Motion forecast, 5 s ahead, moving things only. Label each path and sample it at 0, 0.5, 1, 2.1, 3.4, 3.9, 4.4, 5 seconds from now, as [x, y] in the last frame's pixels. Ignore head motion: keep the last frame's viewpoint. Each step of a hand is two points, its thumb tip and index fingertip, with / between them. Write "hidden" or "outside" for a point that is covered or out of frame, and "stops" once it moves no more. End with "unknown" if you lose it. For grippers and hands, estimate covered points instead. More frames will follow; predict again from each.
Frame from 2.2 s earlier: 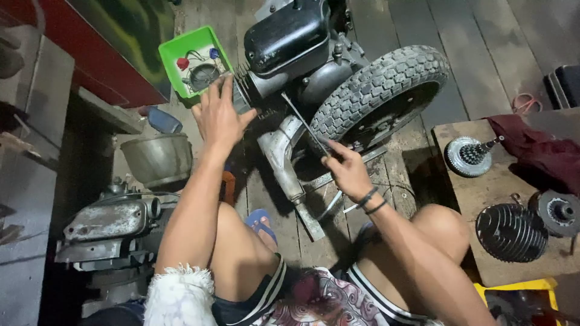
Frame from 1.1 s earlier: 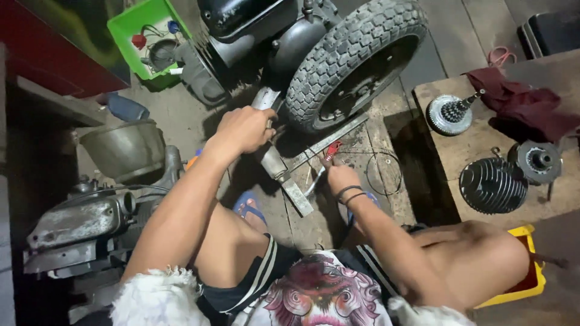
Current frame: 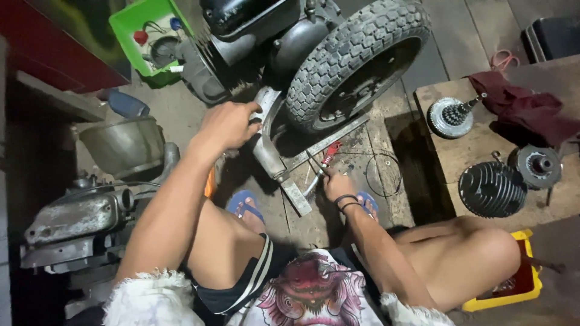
long thin screwdriver: [319, 166] [320, 163] [327, 164] [323, 128] [284, 91] stops
left hand: [254, 127]/[253, 113] [250, 124]/[249, 111] [247, 126]/[244, 109] [274, 128]/[272, 124] [274, 85]/[276, 89] [277, 86]/[278, 91] [277, 85]/[277, 89] [281, 88]/[280, 92]
right hand: [326, 179]/[327, 177] [326, 176]/[329, 180] [333, 169]/[334, 172] [348, 131]/[353, 136] [296, 119]/[290, 100] stops

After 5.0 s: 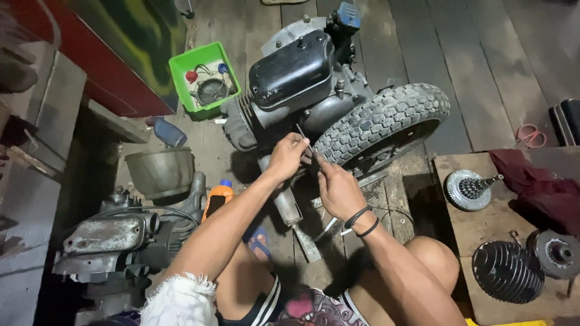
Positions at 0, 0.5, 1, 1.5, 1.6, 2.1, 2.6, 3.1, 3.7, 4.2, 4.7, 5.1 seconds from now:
long thin screwdriver: [311, 149] [312, 148] [311, 144] [314, 146] [312, 145] [311, 145] [312, 146] [312, 145] [318, 150] [317, 170] [339, 220] [328, 208]
left hand: [308, 143]/[307, 145] [309, 140]/[306, 142] [307, 137]/[307, 141] [308, 137]/[308, 141] [306, 136]/[307, 142] [306, 135]/[307, 140] [309, 139]/[309, 144] [312, 142]/[311, 148] [315, 147]/[313, 152] [313, 170]/[318, 162] [273, 198]/[272, 190] [281, 188]/[285, 170]
right hand: [320, 176]/[315, 158] [320, 175]/[317, 158] [325, 169]/[316, 152] [325, 171]/[318, 153] [325, 172]/[317, 153] [324, 174]/[316, 151] [326, 176]/[320, 155] [328, 174]/[322, 157] [335, 180]/[335, 160] [349, 201]/[334, 191] [358, 232]/[353, 226] [337, 219]/[341, 222]

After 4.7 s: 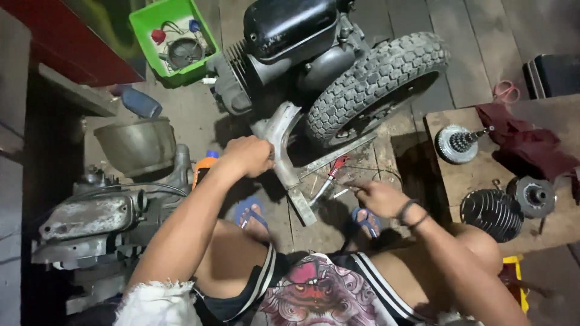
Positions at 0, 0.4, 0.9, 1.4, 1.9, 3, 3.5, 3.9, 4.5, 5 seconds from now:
long thin screwdriver: [337, 184] [322, 176] [346, 189] [333, 167] [319, 168] [299, 123] [289, 126] stops
left hand: [270, 165]/[267, 158] [279, 153]/[281, 135] [283, 147]/[268, 149] [306, 143]/[309, 127] [292, 140]/[291, 139] [284, 145]/[283, 137] [280, 157]/[279, 144] [284, 159]/[281, 145] stops
right hand: [357, 194]/[350, 189] [331, 186]/[334, 189] [370, 204]/[360, 191] [368, 202]/[352, 183] [346, 198]/[333, 181] [308, 152]/[305, 134] [294, 144]/[290, 129] stops

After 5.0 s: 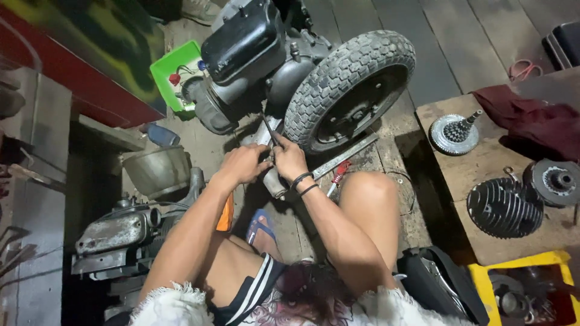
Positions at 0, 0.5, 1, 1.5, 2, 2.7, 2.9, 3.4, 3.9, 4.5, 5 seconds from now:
long thin screwdriver: [272, 134] [272, 130] [272, 130] [289, 141] [275, 126] [287, 146] [286, 140] [287, 137] [287, 135] stops
left hand: [265, 165]/[267, 150] [267, 165]/[268, 151] [268, 165]/[266, 153] [257, 160]/[257, 152] [249, 162]/[248, 148] [239, 161]/[234, 146] [240, 157]/[237, 142] [242, 155]/[239, 142] [238, 152]/[237, 139] [228, 139]/[224, 131] [228, 139]/[223, 128]
right hand: [277, 150]/[273, 138] [278, 149]/[274, 136] [278, 146]/[273, 137] [291, 157]/[293, 141] [278, 136]/[282, 121] [288, 162]/[293, 146] [292, 160]/[292, 145] [291, 148]/[291, 133] [292, 155]/[293, 139] [295, 156]/[295, 141] [294, 151]/[295, 137]

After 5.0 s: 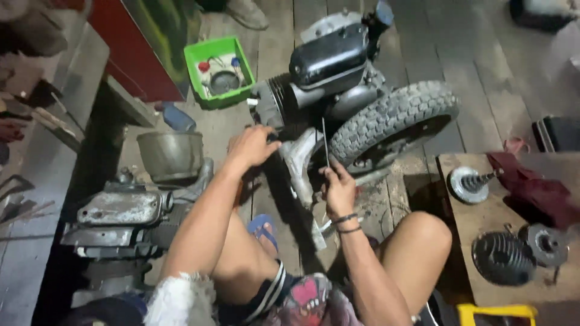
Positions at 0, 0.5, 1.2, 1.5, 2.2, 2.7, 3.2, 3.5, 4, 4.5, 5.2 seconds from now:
long thin screwdriver: [326, 151] [330, 140] [327, 143] [327, 143] [339, 133] [370, 152] [405, 174] [410, 179] [397, 177] [405, 168] [368, 137]
left hand: [276, 144]/[269, 133] [275, 144]/[271, 136] [278, 146]/[270, 135] [278, 146]/[270, 134] [277, 147]/[271, 137] [279, 153]/[273, 138] [312, 146]/[310, 144] [382, 159]/[383, 129] [367, 149]/[367, 144] [342, 137]/[341, 135] [327, 173]/[329, 165]
right hand: [330, 171]/[331, 159] [336, 161]/[334, 149] [330, 159]/[331, 145] [330, 158]/[331, 144] [343, 156]/[339, 142] [352, 125]/[352, 126] [434, 197]/[418, 183] [448, 208]/[429, 191] [426, 198]/[412, 186] [434, 188]/[421, 175] [384, 161]/[376, 144]

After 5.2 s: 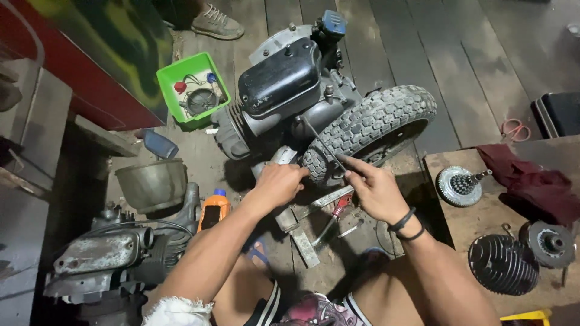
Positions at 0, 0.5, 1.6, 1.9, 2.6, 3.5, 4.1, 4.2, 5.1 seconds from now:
long thin screwdriver: [330, 152] [327, 135] [327, 121] [321, 123] [329, 124] [325, 119] [328, 119] [327, 120] [327, 127]
right hand: [349, 177]/[340, 159] [347, 158]/[337, 142] [352, 132]/[335, 116] [344, 139]/[326, 121] [354, 153]/[341, 128] [348, 135]/[336, 119] [352, 140]/[339, 120] [352, 138]/[341, 122] [350, 151]/[341, 132]

